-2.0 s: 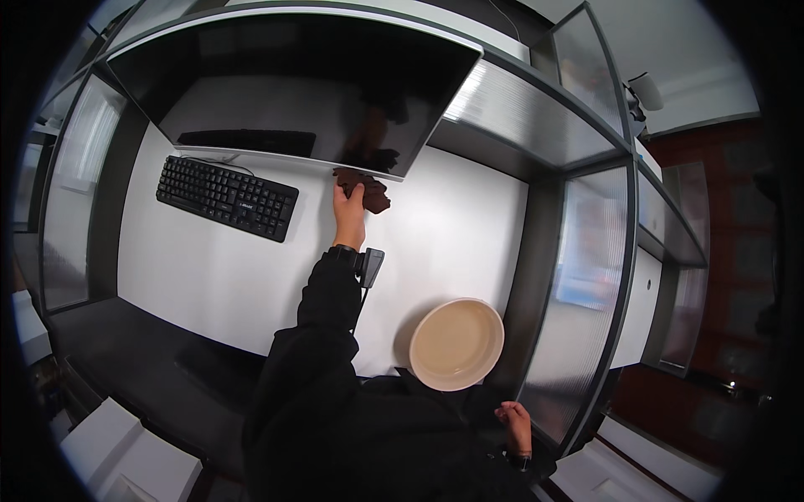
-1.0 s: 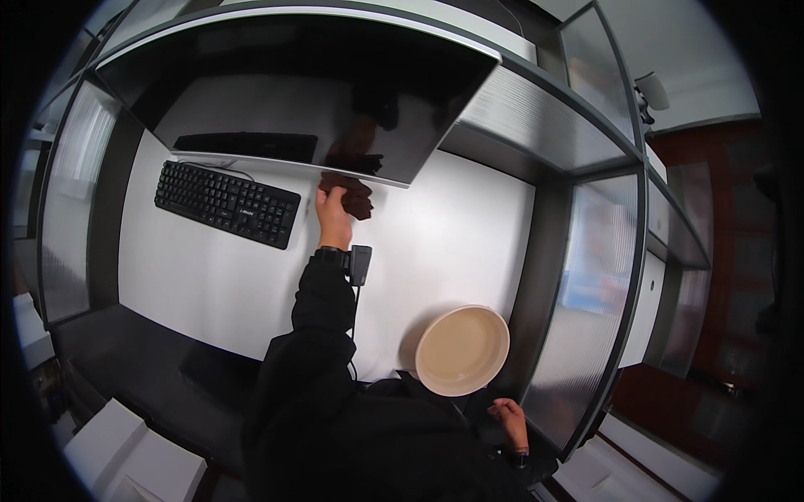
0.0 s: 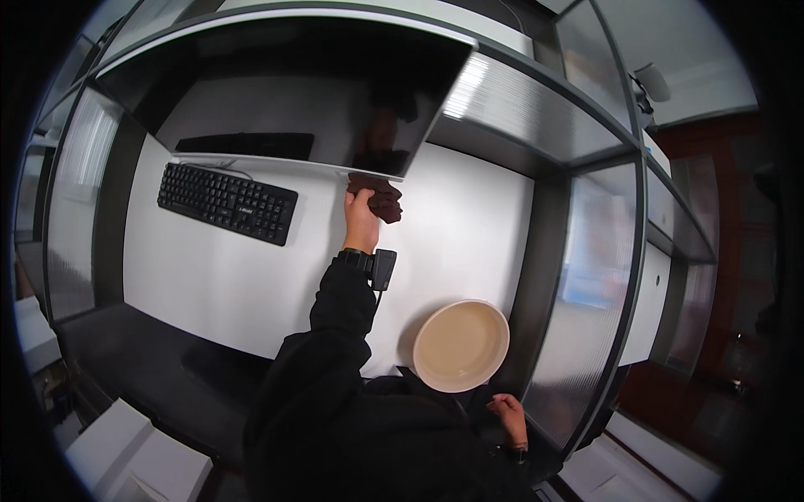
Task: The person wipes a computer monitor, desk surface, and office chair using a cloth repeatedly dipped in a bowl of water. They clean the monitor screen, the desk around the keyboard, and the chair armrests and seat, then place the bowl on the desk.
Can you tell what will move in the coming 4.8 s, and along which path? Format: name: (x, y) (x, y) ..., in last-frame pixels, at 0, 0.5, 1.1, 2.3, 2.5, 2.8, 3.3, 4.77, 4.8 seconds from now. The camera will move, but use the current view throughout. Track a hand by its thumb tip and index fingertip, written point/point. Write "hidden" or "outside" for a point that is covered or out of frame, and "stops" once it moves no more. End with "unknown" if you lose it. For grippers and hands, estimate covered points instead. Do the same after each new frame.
brown cloth: (379, 197) (432, 191) (450, 150) (452, 153) (440, 175) (425, 194) (398, 273) (399, 457) (397, 456)
left hand: (370, 191)/(369, 178) (428, 192)/(428, 174) (451, 157)/(446, 123) (453, 172)/(439, 131) (441, 186)/(425, 151) (424, 203)/(409, 174) (394, 270)/(398, 252) (395, 469)/(392, 445) (393, 469)/(390, 444)
right hand: (497, 400)/(493, 397) (493, 410)/(489, 408) (491, 403)/(488, 402) (492, 402)/(489, 400) (493, 404)/(490, 401) (496, 403)/(493, 400) (493, 396)/(489, 393) (413, 462)/(410, 447) (411, 462)/(408, 447)

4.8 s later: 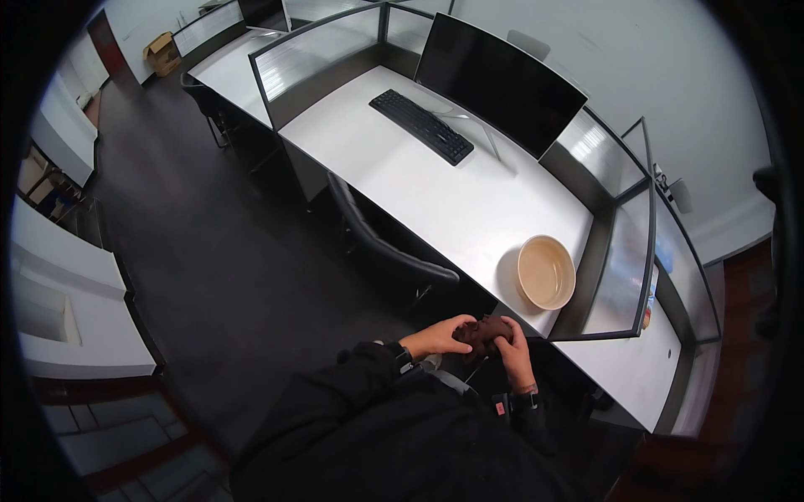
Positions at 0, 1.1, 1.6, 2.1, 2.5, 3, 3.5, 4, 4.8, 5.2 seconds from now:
brown cloth: (482, 333) (537, 289) (531, 278) (524, 289) (530, 289) (529, 292) (523, 286) (540, 282) (551, 277) (550, 281)
left hand: (471, 350)/(478, 322) (521, 283)/(524, 273) (514, 287)/(527, 276) (514, 293)/(515, 292) (524, 285)/(527, 285) (525, 285)/(529, 285) (522, 294)/(523, 295) (534, 284)/(543, 276) (557, 270)/(553, 270) (552, 281)/(552, 269)
right hand: (497, 338)/(500, 318) (551, 297)/(555, 287) (527, 300)/(525, 299) (516, 307)/(512, 306) (506, 311)/(506, 306) (512, 316)/(513, 315) (510, 311)/(511, 304) (543, 282)/(543, 280) (564, 265)/(553, 267) (557, 272)/(549, 270)

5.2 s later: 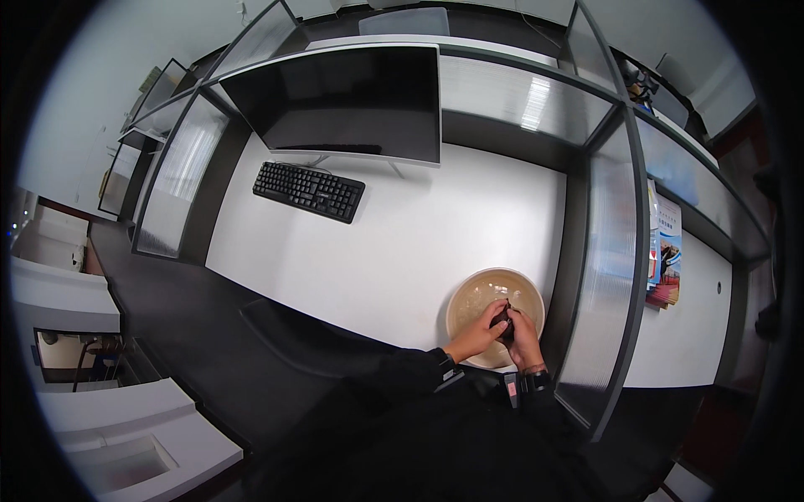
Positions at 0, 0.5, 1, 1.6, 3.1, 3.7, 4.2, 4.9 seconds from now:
left hand: (505, 326)/(507, 303) (490, 301)/(507, 324) (498, 306)/(497, 314) (505, 323)/(497, 326) (511, 315)/(502, 318) (507, 334)/(496, 337) (498, 309)/(494, 311) (483, 337)/(487, 320)
right hand: (511, 310)/(501, 309) (498, 318)/(500, 310) (508, 309)/(502, 309) (503, 316)/(493, 317) (517, 311)/(506, 310) (505, 318)/(492, 318) (508, 302)/(501, 301) (496, 323)/(502, 310)

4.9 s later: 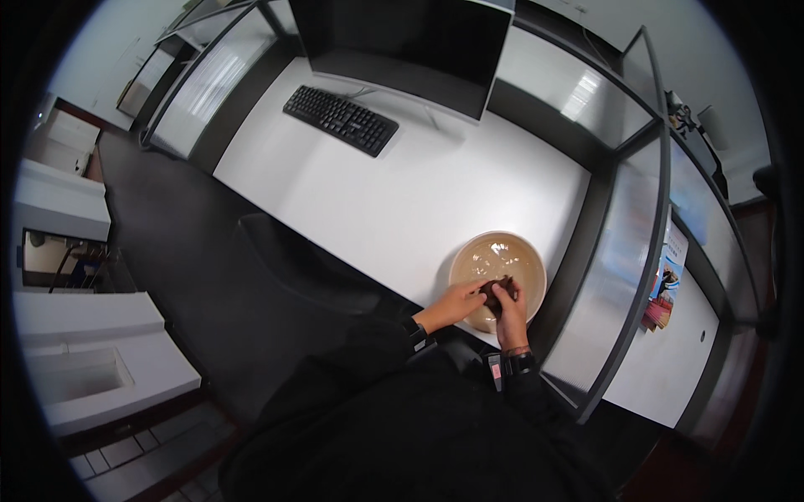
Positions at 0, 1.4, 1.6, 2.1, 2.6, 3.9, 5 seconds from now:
brown cloth: (499, 294) (255, 371) (237, 361) (222, 317) (199, 278) (214, 202) (291, 81)
left hand: (484, 296)/(490, 281) (260, 380)/(257, 365) (234, 369)/(234, 350) (217, 319)/(217, 306) (198, 292)/(197, 268) (209, 212)/(220, 204) (232, 150)/(238, 151)
right hand: (499, 285)/(506, 276) (255, 372)/(254, 368) (236, 354)/(240, 355) (219, 306)/(222, 305) (198, 276)/(204, 266) (213, 199)/(218, 195) (292, 77)/(302, 73)

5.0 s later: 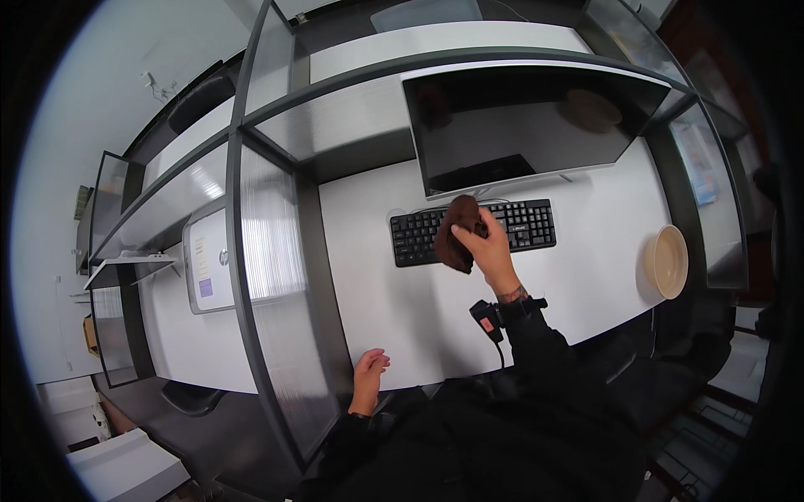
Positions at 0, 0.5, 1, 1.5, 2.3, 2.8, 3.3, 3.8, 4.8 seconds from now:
brown cloth: (457, 233) (433, 212) (490, 138) (431, 146) (551, 119) (446, 146) (540, 148) (441, 212) (411, 221)
left hand: (381, 358)/(384, 351) (371, 359)/(373, 354) (372, 360)/(374, 355) (378, 358)/(380, 352) (385, 351)/(386, 346) (380, 355)/(381, 350) (384, 356)/(387, 350) (381, 366)/(383, 360) (374, 383)/(375, 377)
right hand: (456, 229)/(460, 214) (433, 197)/(435, 188) (505, 115)/(506, 111) (437, 125)/(444, 118) (568, 99)/(569, 97) (454, 125)/(463, 117) (551, 131)/(552, 129) (442, 195)/(451, 190) (412, 203)/(420, 201)

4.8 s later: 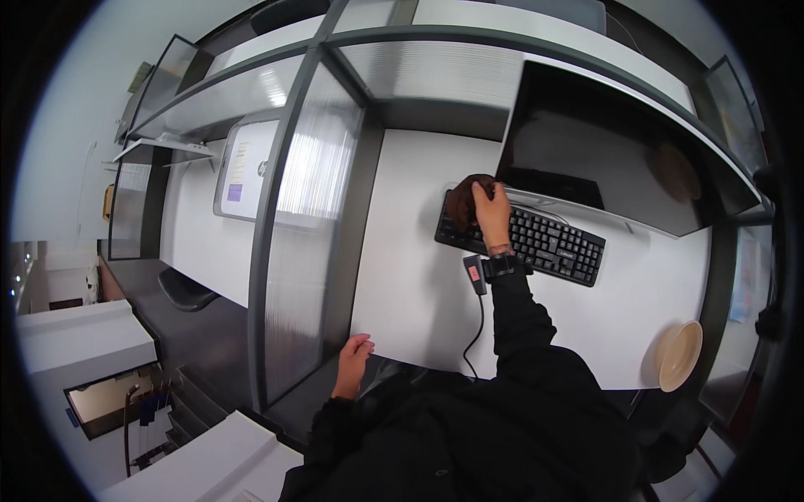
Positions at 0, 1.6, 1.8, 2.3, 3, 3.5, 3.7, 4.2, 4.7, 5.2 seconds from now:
brown cloth: (467, 201) (571, 158) (581, 114) (572, 190) (636, 142) (593, 217) (592, 222) (670, 166) (621, 231) (606, 180)
left hand: (366, 343)/(370, 337) (374, 332)/(377, 326) (372, 331)/(376, 325) (378, 334)/(382, 329) (381, 327)/(385, 322) (383, 324)/(387, 319) (386, 322)/(390, 318) (386, 316)/(389, 312) (385, 305)/(389, 301) (372, 314)/(376, 309)
right hand: (476, 184)/(484, 185) (588, 145)/(592, 140) (605, 100)/(609, 98) (585, 180)/(592, 178) (656, 136)/(657, 133) (608, 209)/(612, 210) (608, 212)/(612, 214) (687, 161)/(690, 159) (633, 225)/(634, 227) (621, 170)/(626, 168)

